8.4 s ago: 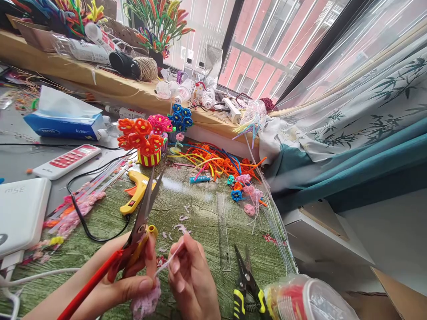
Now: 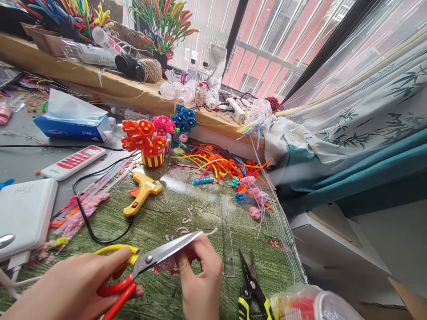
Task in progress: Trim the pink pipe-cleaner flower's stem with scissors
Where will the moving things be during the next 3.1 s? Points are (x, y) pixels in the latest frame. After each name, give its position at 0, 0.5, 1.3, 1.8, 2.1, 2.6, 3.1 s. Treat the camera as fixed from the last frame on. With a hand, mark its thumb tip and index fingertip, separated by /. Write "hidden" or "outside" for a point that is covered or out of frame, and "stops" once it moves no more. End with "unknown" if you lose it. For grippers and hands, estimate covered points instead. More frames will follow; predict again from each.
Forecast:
scissors with red and yellow handles: hidden (138, 242) (152, 259) (152, 258) (152, 258) (149, 262) (147, 264)
pink pipe-cleaner flower with stem: (168, 263) (172, 259) (168, 267) (166, 266) (166, 266) (173, 267) (191, 263)
right hand: (178, 243)/(171, 262) (180, 243)/(177, 255) (178, 259)/(175, 263) (179, 260)/(174, 264) (177, 259)/(172, 264) (213, 233)/(195, 235) (210, 235)/(206, 241)

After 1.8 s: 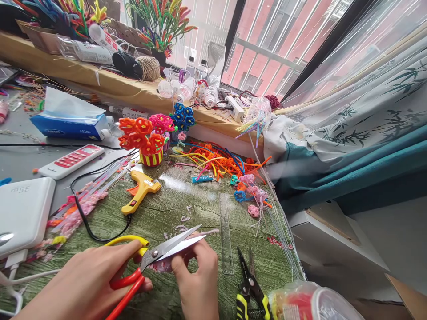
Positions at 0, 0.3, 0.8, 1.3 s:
scissors with red and yellow handles: (151, 256) (151, 256) (147, 260) (145, 262)
pink pipe-cleaner flower with stem: (164, 264) (164, 264) (171, 265) (189, 261)
left hand: (139, 276)/(136, 266) (136, 277)/(137, 268) (120, 279)/(130, 270) (129, 283)/(132, 276)
right hand: (177, 258)/(172, 262) (175, 257)/(170, 262) (211, 230)/(193, 233) (208, 233)/(204, 239)

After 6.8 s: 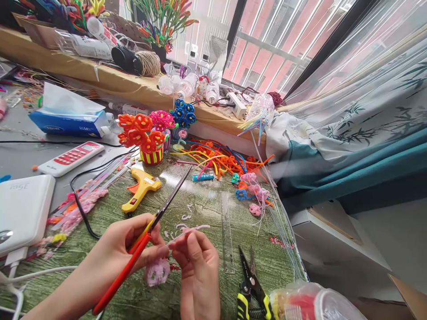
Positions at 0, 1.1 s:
scissors with red and yellow handles: (153, 225) (135, 244)
pink pipe-cleaner flower with stem: (158, 270) (166, 260)
left hand: (170, 250)/(154, 250) (132, 265)/(136, 245)
right hand: (190, 233)/(184, 237) (181, 239)/(175, 248)

